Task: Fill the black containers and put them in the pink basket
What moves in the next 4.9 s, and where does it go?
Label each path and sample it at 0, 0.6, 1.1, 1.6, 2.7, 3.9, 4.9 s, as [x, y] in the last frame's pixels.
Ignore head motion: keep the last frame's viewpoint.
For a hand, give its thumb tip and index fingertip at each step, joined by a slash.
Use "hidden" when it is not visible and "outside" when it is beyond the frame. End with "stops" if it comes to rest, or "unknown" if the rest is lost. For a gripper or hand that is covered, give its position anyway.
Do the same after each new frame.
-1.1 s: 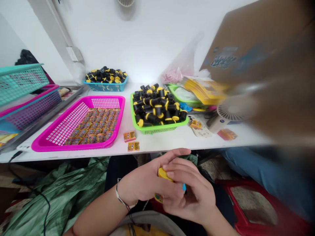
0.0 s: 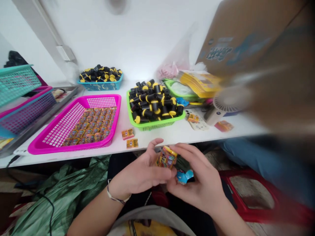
black container with yellow lid: [167, 157] [169, 161] [160, 174] [160, 168] [166, 163] [168, 180] [177, 185]
yellow printed label sleeve: [165, 161] [167, 164] [159, 182] [160, 173] [167, 184] [166, 200] [180, 208]
left hand: [172, 174]/[166, 143] [162, 152]/[168, 159] [172, 165]/[168, 156] [159, 139]/[164, 149] [162, 146]/[165, 148] [167, 160]/[172, 149] [176, 229]/[170, 171]
right hand: [173, 173]/[166, 151] [178, 166]/[175, 154] [170, 178]/[169, 169] [167, 175]/[167, 160] [168, 188]/[165, 176] [167, 200]/[168, 168] [170, 207]/[179, 170]

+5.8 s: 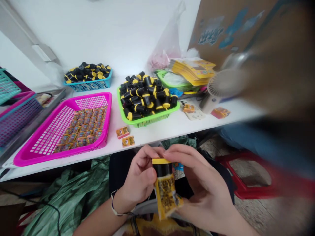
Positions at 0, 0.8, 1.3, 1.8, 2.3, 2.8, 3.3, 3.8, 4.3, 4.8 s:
black container with yellow lid: [163, 170] [170, 163] [166, 161] [165, 160] [165, 166] [160, 159] [159, 155] [166, 156] [158, 150] [157, 146]
yellow printed label sleeve: [167, 195] [169, 179] [170, 177] [172, 176] [169, 181] [165, 168] [168, 155] [179, 151] [183, 149] [177, 153]
left hand: [156, 167]/[158, 160] [157, 164]/[163, 146] [164, 171]/[158, 132] [171, 178]/[153, 131] [175, 197]/[169, 155] [175, 184]/[164, 153] [166, 170]/[162, 153] [165, 170]/[165, 151] [153, 159]/[168, 160] [167, 164]/[170, 158]
right hand: [164, 191]/[165, 159] [170, 176]/[174, 160] [168, 181]/[166, 152] [169, 180]/[167, 148] [177, 164]/[175, 170] [167, 170]/[170, 156] [169, 158]/[172, 153] [183, 151]/[187, 140] [194, 144]/[200, 140] [179, 156]/[190, 157]

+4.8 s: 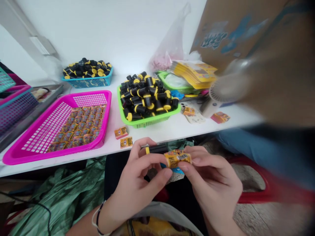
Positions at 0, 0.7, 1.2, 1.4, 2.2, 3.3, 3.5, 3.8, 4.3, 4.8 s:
black container with yellow lid: [157, 150] [148, 170] [156, 168] [156, 168] [156, 165] [163, 169] [166, 164] [169, 163] [171, 167] [182, 162]
yellow printed label sleeve: [178, 159] [181, 158] [177, 162] [176, 163] [171, 162] [173, 173] [175, 166] [173, 166] [176, 168] [179, 171]
left hand: [166, 170]/[170, 164] [154, 174]/[154, 163] [162, 178]/[155, 164] [165, 180]/[157, 165] [165, 176]/[162, 150] [153, 168]/[175, 167] [158, 166]/[168, 159] [158, 166]/[162, 163] [156, 167]/[170, 169] [182, 165]/[184, 149]
right hand: [180, 162]/[192, 165] [183, 155]/[194, 153] [179, 164]/[191, 161] [178, 167]/[190, 164] [169, 166]/[174, 157] [164, 173]/[165, 159] [168, 165]/[168, 153] [162, 173]/[169, 152] [162, 172]/[168, 154] [188, 163]/[179, 144]

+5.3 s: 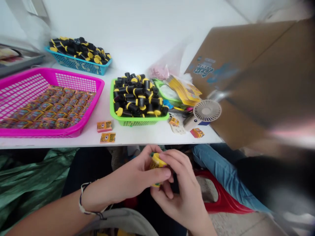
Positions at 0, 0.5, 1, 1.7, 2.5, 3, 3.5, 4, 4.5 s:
black container with yellow lid: [157, 165] [153, 178] [148, 168] [146, 168] [156, 174] [146, 171] [157, 175] [160, 176] [166, 179]
yellow printed label sleeve: [156, 172] [147, 183] [145, 180] [142, 176] [129, 151] [135, 161] [146, 162] [144, 167] [144, 172]
left hand: [175, 171]/[165, 162] [167, 208]/[171, 166] [168, 188]/[164, 149] [159, 189]/[161, 144] [133, 133]/[133, 125] [133, 138]/[134, 142] [127, 157]/[136, 137] [148, 176]/[148, 169] [154, 195]/[155, 180]
right hand: [161, 179]/[158, 158] [146, 198]/[155, 176] [144, 185]/[146, 168] [136, 190]/[148, 158] [162, 177]/[153, 158] [145, 179]/[149, 158] [154, 185]/[164, 170] [158, 183]/[161, 165] [158, 186]/[165, 168]

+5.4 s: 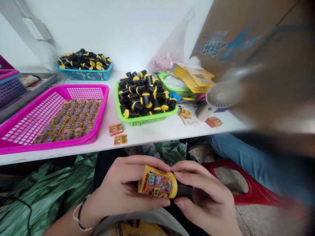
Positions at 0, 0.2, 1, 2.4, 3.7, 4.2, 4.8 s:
black container with yellow lid: [180, 189] [178, 185] [174, 183] [179, 186] [174, 179] [144, 172] hidden
yellow printed label sleeve: [156, 183] [156, 177] [157, 170] [172, 176] [177, 188] hidden hidden
left hand: [171, 208]/[172, 188] [174, 201]/[172, 183] [167, 197]/[141, 161] [183, 220]/[163, 154] [186, 207]/[173, 162] [152, 198]/[140, 174] [63, 127]/[65, 123]
right hand: [174, 199]/[176, 176] [172, 192]/[173, 173] [178, 188]/[173, 162] [175, 183]/[180, 173] [176, 187]/[182, 187] unknown

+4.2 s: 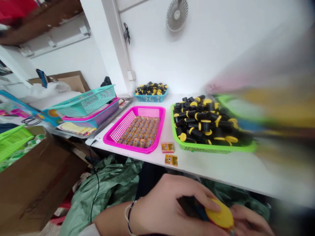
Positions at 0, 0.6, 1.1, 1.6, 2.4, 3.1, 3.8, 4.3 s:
black container with yellow lid: hidden [199, 135] [201, 135] [248, 175] [289, 218] [241, 210] [243, 212] [237, 214]
yellow printed label sleeve: [171, 160] [171, 160] [172, 159] [174, 161] [224, 205] [209, 200] [214, 203] [215, 206]
left hand: outside/[213, 216] [137, 136]/[136, 133] [169, 169]/[178, 164] [170, 163]/[181, 162] [216, 196]/[228, 197] [229, 223]/[230, 199] outside/[232, 192] [228, 231]/[225, 191]

